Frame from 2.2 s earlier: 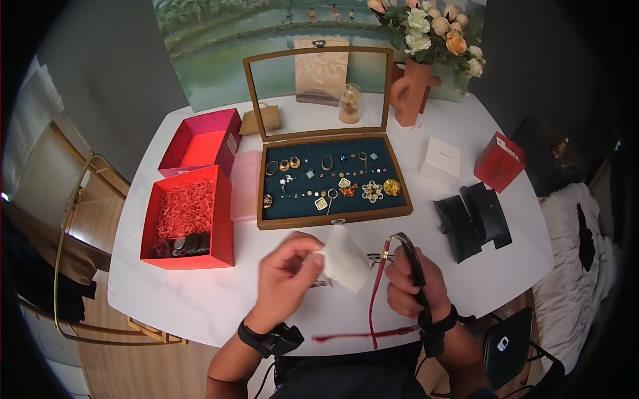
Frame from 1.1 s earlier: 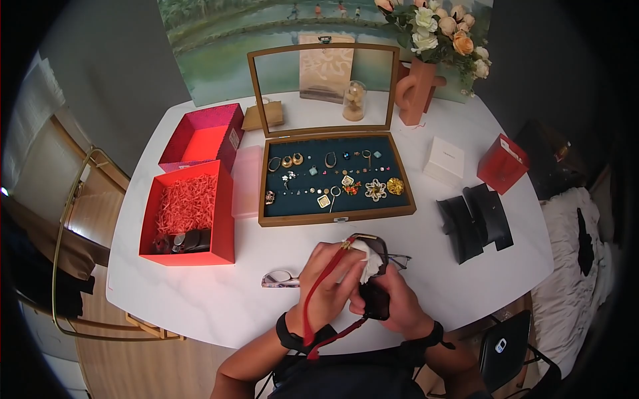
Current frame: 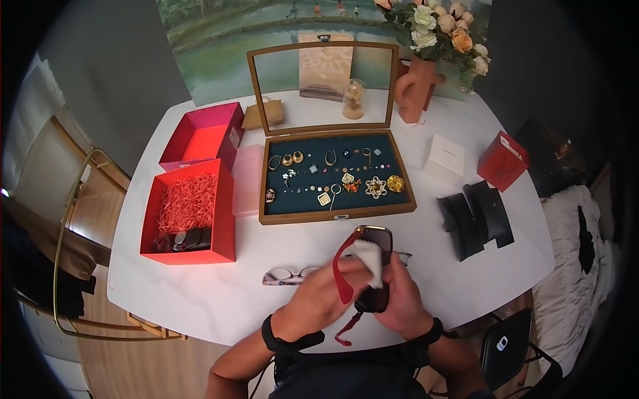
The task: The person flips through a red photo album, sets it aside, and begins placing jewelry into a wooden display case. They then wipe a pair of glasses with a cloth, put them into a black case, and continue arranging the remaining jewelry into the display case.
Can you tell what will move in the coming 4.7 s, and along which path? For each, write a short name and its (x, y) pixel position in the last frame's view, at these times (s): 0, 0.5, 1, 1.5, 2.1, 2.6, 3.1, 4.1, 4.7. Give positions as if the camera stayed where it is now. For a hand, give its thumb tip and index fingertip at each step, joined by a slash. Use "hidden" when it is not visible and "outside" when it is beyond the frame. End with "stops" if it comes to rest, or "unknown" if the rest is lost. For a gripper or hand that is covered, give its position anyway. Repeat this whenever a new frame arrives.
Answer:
red-framed sunglasses: (373, 269) (386, 258) (397, 257) (374, 281) (381, 280) (448, 273) (468, 264) (513, 283) (464, 273)
white cleaning cloth: (368, 259) (374, 274) hidden hidden hidden (370, 272) stops
black leather glasses case: (460, 226) (460, 226) (460, 226) (460, 226) (460, 226) (460, 226) (459, 219) (390, 288) (396, 305)
left hand: (360, 288)/(369, 274) (351, 294)/(362, 283) (378, 314)/(371, 296) (354, 277)/(349, 287) (366, 285)/(352, 282) (372, 285)/(365, 285) (368, 281)/(364, 279) (368, 299)/(377, 280) (366, 315)/(387, 292)
right hand: (394, 252)/(359, 253) (412, 243)/(366, 251) (425, 241)/(386, 246) (395, 258)/(360, 276) (396, 262)/(367, 277) (442, 272)/(439, 236) (467, 258)/(469, 243) (503, 305)/(494, 259) (436, 297)/(443, 261)

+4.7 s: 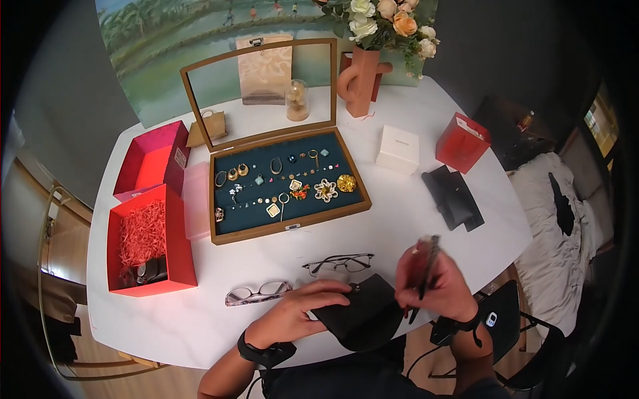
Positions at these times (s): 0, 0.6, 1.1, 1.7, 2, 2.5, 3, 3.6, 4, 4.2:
red-framed sunglasses: (426, 274) (438, 266) (403, 314) (375, 326) (362, 312) (353, 308) (360, 307) (367, 308) hidden hidden
black leather glasses case: (361, 311) (371, 313) (363, 314) (357, 310) (360, 310) (361, 317) (365, 321) (370, 311) (366, 299) (358, 298)
left hand: (331, 326)/(347, 302) (341, 327)/(356, 311) (343, 323)/(356, 304) (336, 310)/(345, 286) (341, 315)/(351, 283) (341, 320)/(351, 284) (343, 322)/(352, 293) (341, 322)/(341, 273) (330, 334)/(334, 263) (334, 327)/(333, 268)
right hand: (399, 303)/(401, 264) (422, 287)/(413, 260) (387, 337)/(379, 308) (393, 334)/(377, 313) (387, 317)/(367, 292) (381, 319)/(352, 297) (376, 330)/(350, 289) (397, 313)/(382, 274) (398, 304)/(384, 271) (388, 314)/(376, 276)

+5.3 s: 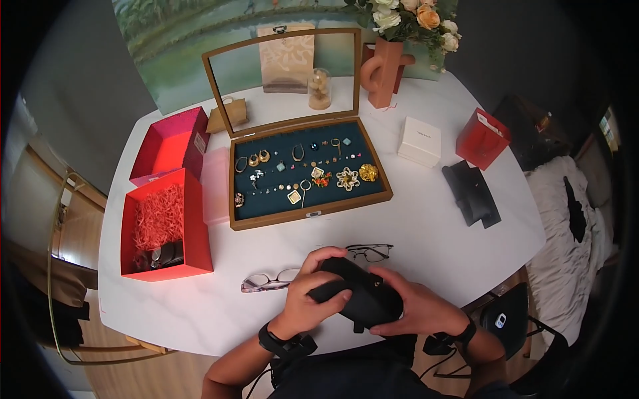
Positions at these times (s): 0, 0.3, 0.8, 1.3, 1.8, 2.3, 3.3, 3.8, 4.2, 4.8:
black leather glasses case: (356, 291) (354, 298) (383, 293) (371, 279) (369, 285) (363, 280) (342, 273) (340, 274) (348, 281) (167, 201)
left hand: (348, 295)/(346, 286) (345, 295)/(345, 281) (356, 318)/(367, 286) (360, 335)/(371, 321) (367, 339)/(374, 331) (356, 337)/(359, 327) (349, 302)/(346, 296) (350, 300)/(341, 301) (335, 294)/(316, 270) (128, 193)/(134, 184)
right hand: (373, 331)/(373, 270) (363, 330)/(360, 278) (400, 330)/(380, 266) (385, 307)/(377, 268) (385, 308)/(366, 281) (377, 309)/(366, 275) (356, 309)/(358, 267) (355, 311)/(357, 267) (353, 315)/(355, 269) (357, 327)/(345, 283)

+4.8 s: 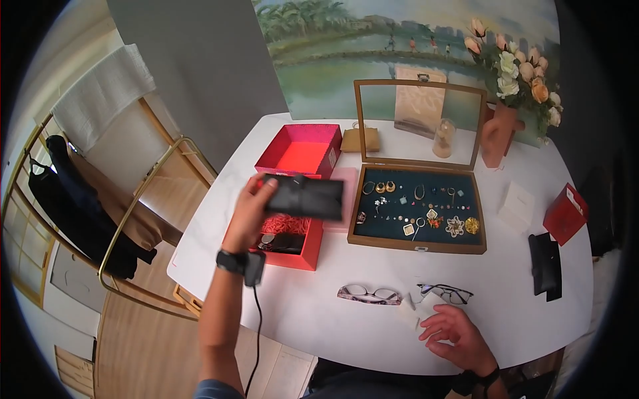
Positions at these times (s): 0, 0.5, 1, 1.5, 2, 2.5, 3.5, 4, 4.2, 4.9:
black leather glasses case: (304, 198) (284, 197) stops
black leather glasses case: (542, 264) (542, 264) (542, 264) (533, 260) (493, 286) (489, 287) (497, 283) stops
pink patterned eyeglasses: (369, 294) (369, 294) (369, 294) (364, 289) (375, 289) (383, 287) (425, 311) (431, 281) (436, 280) (434, 292)
left hand: (274, 179)/(276, 173) (271, 192)/(266, 181) (357, 291)/(359, 272) (358, 296)/(358, 289) (372, 288)/(371, 284) (376, 283)/(380, 285) (416, 306)/(421, 299) (412, 276)/(418, 254) (421, 266)/(423, 252) (432, 295)/(438, 280)
right hand: (429, 349)/(434, 309) (434, 352)/(437, 322) (520, 293)/(532, 270) (526, 290)/(536, 277) (496, 322)/(502, 310) (496, 309)/(507, 280) (449, 317)/(454, 292) (449, 288)/(449, 271) (456, 290)/(459, 272) (455, 305)/(439, 299)

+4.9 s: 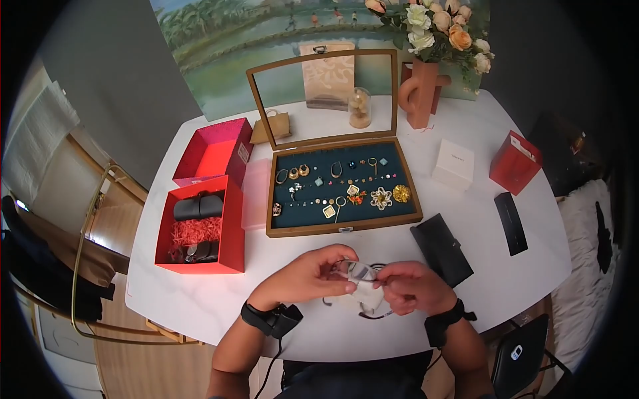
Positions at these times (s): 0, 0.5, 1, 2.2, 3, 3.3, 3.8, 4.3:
white cleaning cloth: (365, 296) (366, 293) (336, 282) (308, 256) (374, 259) (387, 270) (384, 263) (337, 277)
pink patterned eyeglasses: (363, 275) (398, 256) (366, 279) (399, 252) (370, 265) (376, 262) (377, 258) (349, 263)
left hand: (354, 284)/(359, 265) (349, 303)/(358, 292) (335, 309)/(327, 297) (297, 264)/(289, 256) (365, 276)/(369, 265) (377, 305)/(387, 296) (358, 278)/(359, 271) (319, 258)/(328, 257)
right hand: (388, 288)/(369, 284) (425, 272)/(409, 267) (378, 324)/(364, 302) (411, 271)/(411, 266) (384, 266)/(368, 287) (391, 264)/(377, 256) (392, 262)/(367, 266) (376, 275)/(364, 287)

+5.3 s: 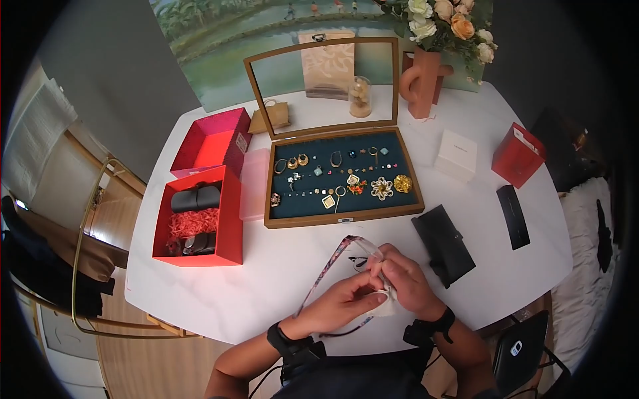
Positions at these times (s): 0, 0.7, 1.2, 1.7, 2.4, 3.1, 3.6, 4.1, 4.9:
white cleaning cloth: (382, 302) (320, 305) (327, 267) stops
black leather glasses case: (444, 244) (444, 244) (444, 244) (444, 244) (444, 244) (435, 244) (434, 246) (375, 303) (379, 309)
pink patterned eyeglasses: (375, 257) (405, 238) (386, 245) (359, 273) (360, 281) (454, 240) (470, 260) (432, 318) (406, 292)
left hand: (381, 296)/(384, 290) (320, 301)/(324, 300) (357, 325)/(354, 308) (310, 257)/(320, 272) (346, 280)/(335, 288) (341, 264)/(337, 281) (336, 262)/(340, 253) (341, 317)/(354, 301) (346, 314)/(347, 315)
right hand: (386, 264)/(373, 277) (414, 239)/(395, 253) (394, 246)/(377, 263) (375, 265)/(361, 282) (369, 277)/(364, 292) (446, 266)/(458, 261) (461, 276)/(476, 276) (419, 338)/(426, 322) (411, 326)/(406, 302)

